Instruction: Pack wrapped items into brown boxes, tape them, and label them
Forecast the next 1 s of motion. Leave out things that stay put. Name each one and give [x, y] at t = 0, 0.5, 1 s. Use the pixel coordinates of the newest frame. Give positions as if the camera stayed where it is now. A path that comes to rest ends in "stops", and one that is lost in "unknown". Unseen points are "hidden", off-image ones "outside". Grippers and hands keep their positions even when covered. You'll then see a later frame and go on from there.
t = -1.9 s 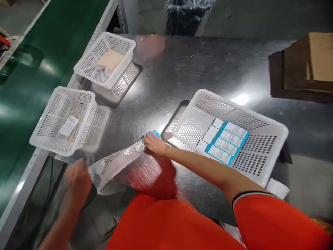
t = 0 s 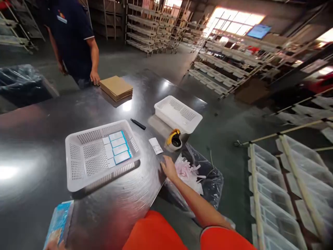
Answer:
blue packaged item: hidden [57, 230] [84, 237]
yellow tape dispenser: [174, 140] [174, 152] [172, 170]

